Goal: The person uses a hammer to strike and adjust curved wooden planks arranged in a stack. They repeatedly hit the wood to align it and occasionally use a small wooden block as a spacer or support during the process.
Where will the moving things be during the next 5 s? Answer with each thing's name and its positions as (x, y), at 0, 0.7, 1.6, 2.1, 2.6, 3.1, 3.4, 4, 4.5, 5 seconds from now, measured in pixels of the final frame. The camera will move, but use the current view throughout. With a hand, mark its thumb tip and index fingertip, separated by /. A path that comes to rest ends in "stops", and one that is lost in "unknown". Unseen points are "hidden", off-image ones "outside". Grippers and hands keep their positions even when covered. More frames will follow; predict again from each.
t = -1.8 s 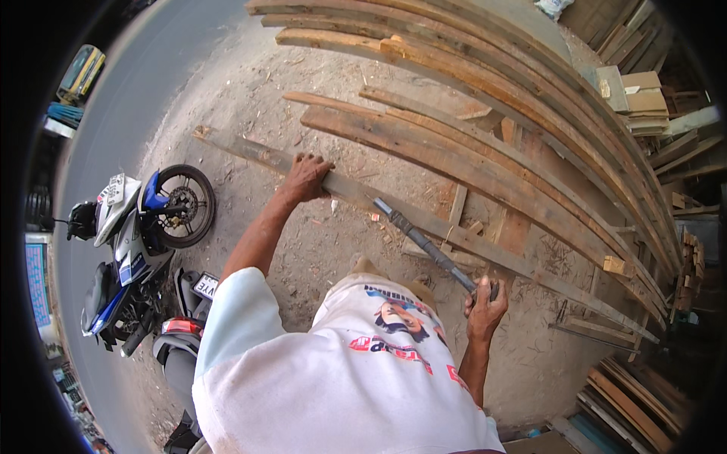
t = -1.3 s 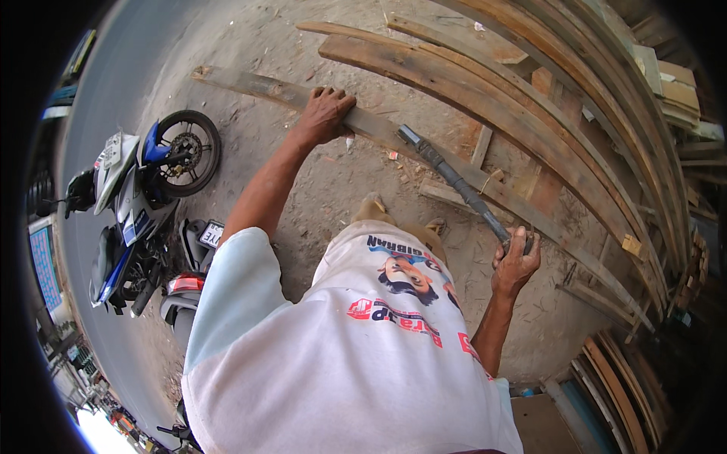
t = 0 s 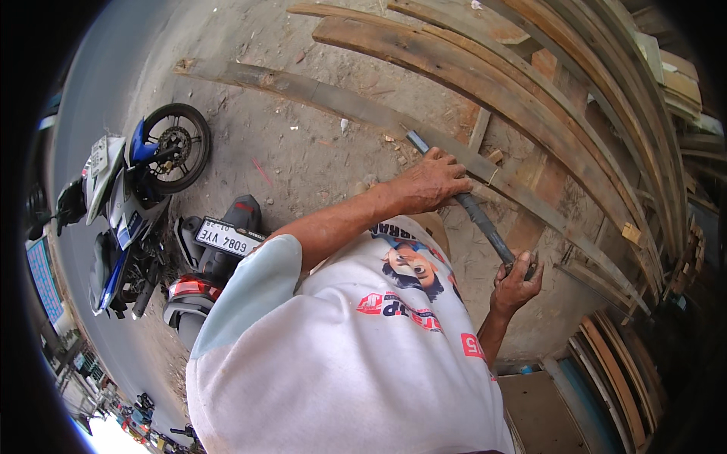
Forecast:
claw hammer with wrapped metal pipe handle: (471, 208) (473, 202) (455, 189) (444, 188) (473, 180) (473, 183) (462, 154) (345, 27) (403, 26) (570, 150)
long weathered grey plank with a paint-flecked side: (426, 136) (426, 136) (426, 136) (423, 137) (445, 132) (450, 143) (411, 122) (329, 85) (355, 79) (424, 116)
left hand: (453, 202)/(464, 190) (456, 193)/(463, 185) (395, 149)/(414, 101) (347, 122)/(351, 91) (359, 118)/(364, 88) (357, 123)/(362, 91) (341, 116)/(344, 87) (334, 101)/(337, 80) (343, 96)/(344, 70) (341, 113)/(342, 77)
right hand: (527, 252)/(518, 255) (522, 245)/(510, 249) (504, 236)/(494, 242) (492, 230)/(482, 236) (532, 225)/(522, 234) (536, 225)/(527, 225) (560, 195)/(547, 209) outside outside (656, 164)/(628, 160)

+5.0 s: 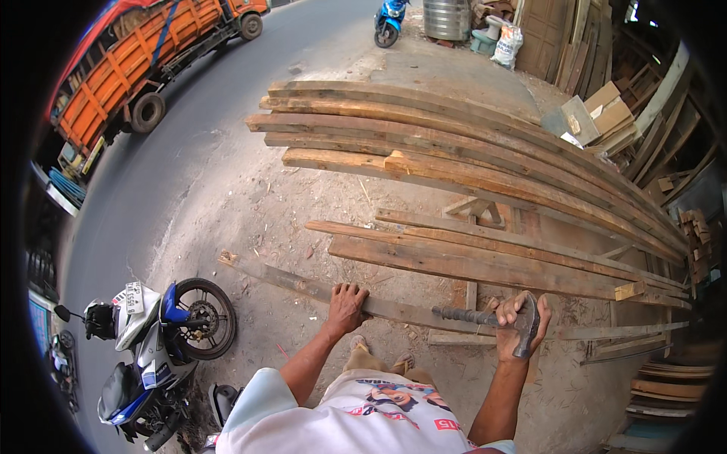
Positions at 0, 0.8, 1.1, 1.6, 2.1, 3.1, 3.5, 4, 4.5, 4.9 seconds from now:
claw hammer with wrapped metal pipe handle: (488, 319) (492, 364) (475, 387) (371, 359) (266, 306) (215, 219) (174, 216) (183, 252) (187, 263) (191, 257)
long weathered grey plank with a paint-flecked side: (420, 317) (407, 309) (407, 309) (407, 309) (407, 309) (407, 309) (349, 310) (351, 303) stops
left hand: (368, 316)/(366, 292) (468, 359)/(470, 338) (463, 378)/(462, 360) (367, 356)/(359, 339) (265, 306)/(259, 288) (201, 257)/(206, 261) (210, 260)/(220, 261) (212, 269)/(223, 271) (211, 274)/(220, 272) (211, 272)/(226, 273)
right hand: (545, 294)/(520, 308) (534, 365)/(508, 371) (527, 411)/(500, 408) (411, 388)/(414, 370) (283, 300)/(270, 313) (199, 221)/(202, 216) (169, 220)/(174, 221) (181, 261)/(185, 255) (183, 272)/(191, 266) (188, 265)/(193, 259)

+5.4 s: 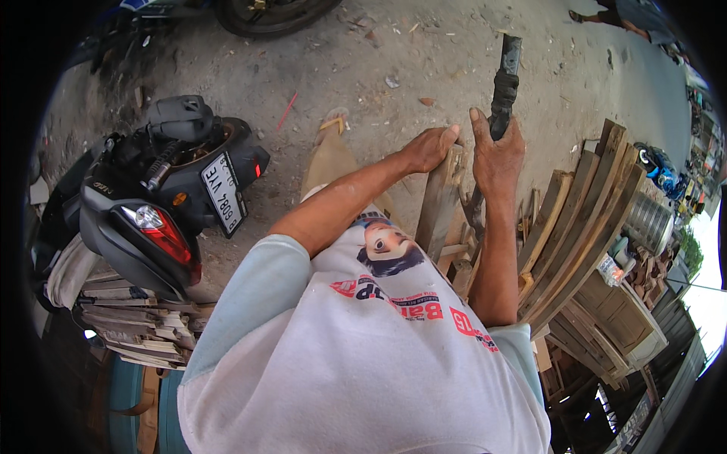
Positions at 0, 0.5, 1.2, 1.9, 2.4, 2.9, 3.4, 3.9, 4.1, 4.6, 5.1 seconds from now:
claw hammer with wrapped metal pipe handle: (499, 125) (533, 169) (518, 155) (521, 150) (516, 175) (551, 310) (536, 308) (534, 228) (543, 231) (536, 250) (503, 274)
long weathered grey plank with a paint-flecked side: (431, 233) (431, 235) (428, 240) (430, 250) (427, 247) (425, 264) stops
left hand: (458, 128)/(457, 147) (461, 128)/(463, 152) (456, 125)/(458, 148) (453, 129)/(456, 150) (458, 125)/(458, 146) (547, 169)/(522, 150) (604, 198)/(582, 190) (605, 151)/(586, 151) (603, 141)/(583, 144) (601, 162)/(580, 160) (594, 216)/(581, 205)
right hand: (474, 107)/(485, 121) (512, 157)/(510, 166) (495, 134)/(501, 144) (499, 124)/(504, 141) (493, 162)/(493, 164) (530, 299)/(549, 289) (539, 339)/(555, 323) (527, 259)/(538, 247) (538, 267)/(549, 256) (530, 310)/(534, 300) (481, 314)/(490, 296)

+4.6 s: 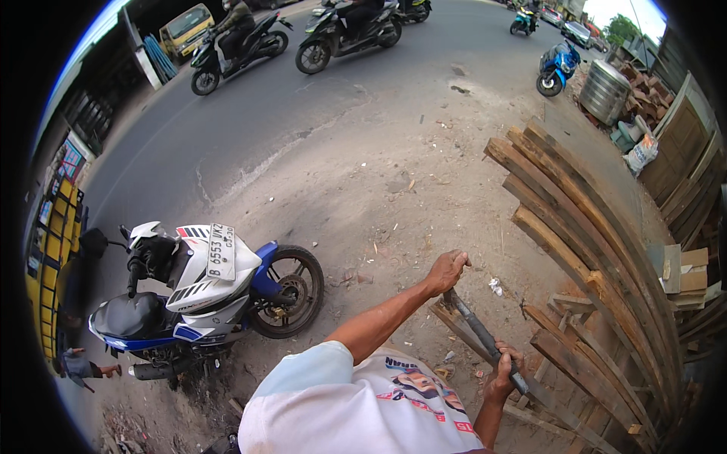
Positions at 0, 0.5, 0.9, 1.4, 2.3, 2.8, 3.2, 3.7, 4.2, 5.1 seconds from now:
claw hammer with wrapped metal pipe handle: (480, 333) (489, 356) (479, 315) (483, 332) (485, 297) (436, 275) (449, 278) (507, 304) (524, 377) (522, 400)
long weathered grey plank with a paint-flecked side: (525, 387) (525, 387) (525, 387) (525, 387) (525, 387) (503, 367) (499, 365) (535, 367) (549, 368) (565, 376)
left hand: (467, 255)/(465, 266) (487, 281)/(485, 283) (474, 247)/(473, 258) (496, 269)/(492, 271) (429, 310)/(434, 278) (438, 325)/(443, 296) (437, 326)/(440, 296) (473, 295)/(473, 281) (494, 298)/(488, 282) (497, 308)/(482, 305)
right hand: (505, 356)/(503, 350) (513, 380)/(510, 368) (505, 340)/(502, 334) (502, 366)/(488, 356) (495, 275)/(498, 274) (408, 243)/(425, 240) (421, 274)/(434, 271) (483, 303)/(501, 301) (518, 373)/(522, 372) (513, 404)/(515, 403)

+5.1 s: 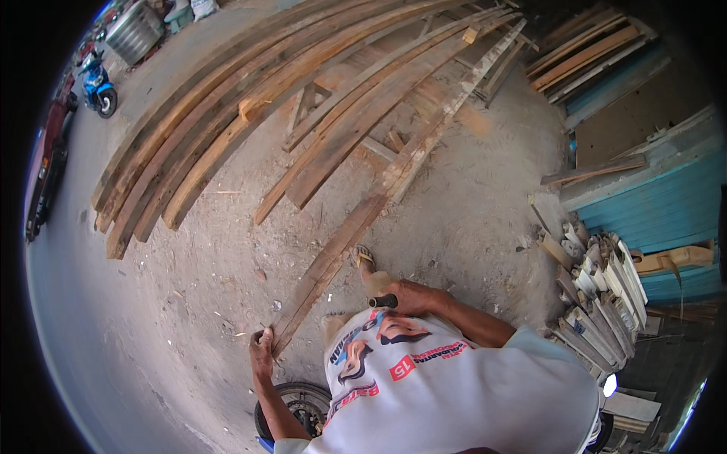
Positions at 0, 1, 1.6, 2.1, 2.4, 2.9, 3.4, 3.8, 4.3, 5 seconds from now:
claw hammer with wrapped metal pipe handle: (386, 301) (383, 314) (395, 330) (367, 332) (285, 396) (246, 411) (243, 417) (239, 400) (227, 415) (197, 420)
long weathered grey plank with a paint-flecked side: (381, 199) (382, 210) (322, 303) (331, 296) (330, 313) (322, 334) (331, 331) (321, 328) (319, 330) (322, 333)
left hand: (268, 332)/(272, 333) (311, 302)/(307, 273) (315, 339)/(303, 330) (266, 403)/(242, 404) (279, 394)/(255, 389) (288, 392)/(269, 389) (293, 390)/(273, 388) (288, 390)/(268, 385) stops
right hand: (387, 319)/(389, 308) (377, 318)/(380, 311) (371, 330)/(381, 323) (360, 339)/(363, 326) (266, 394)/(259, 379) (215, 415)/(214, 402) (221, 427)/(218, 412) (210, 410)/(214, 395) (211, 422)/(206, 408) (152, 425)/(151, 413)

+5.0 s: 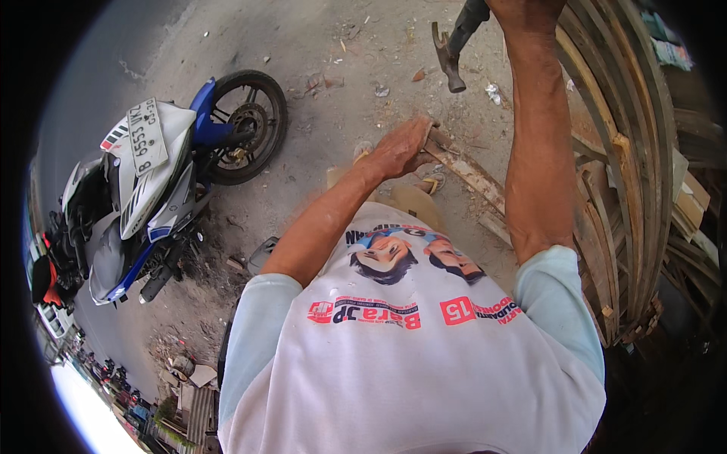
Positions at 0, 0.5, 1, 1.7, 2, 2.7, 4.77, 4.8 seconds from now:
claw hammer with wrapped metal pipe handle: (468, 23) (459, 98) (491, 131) (439, 156) (481, 234) (509, 178) (472, 97) (474, 96)
long weathered grey plank with a paint-flecked side: (494, 195) (501, 205) (507, 201) (504, 212) (503, 230) (510, 224) (523, 195) (526, 195)
left hand: (433, 156)/(435, 123) (424, 157)/(427, 126) (427, 158)/(428, 128) (422, 166)/(420, 136) (421, 179)/(420, 148) (431, 178)/(429, 144) (433, 136)/(442, 111) (436, 137)/(443, 112)

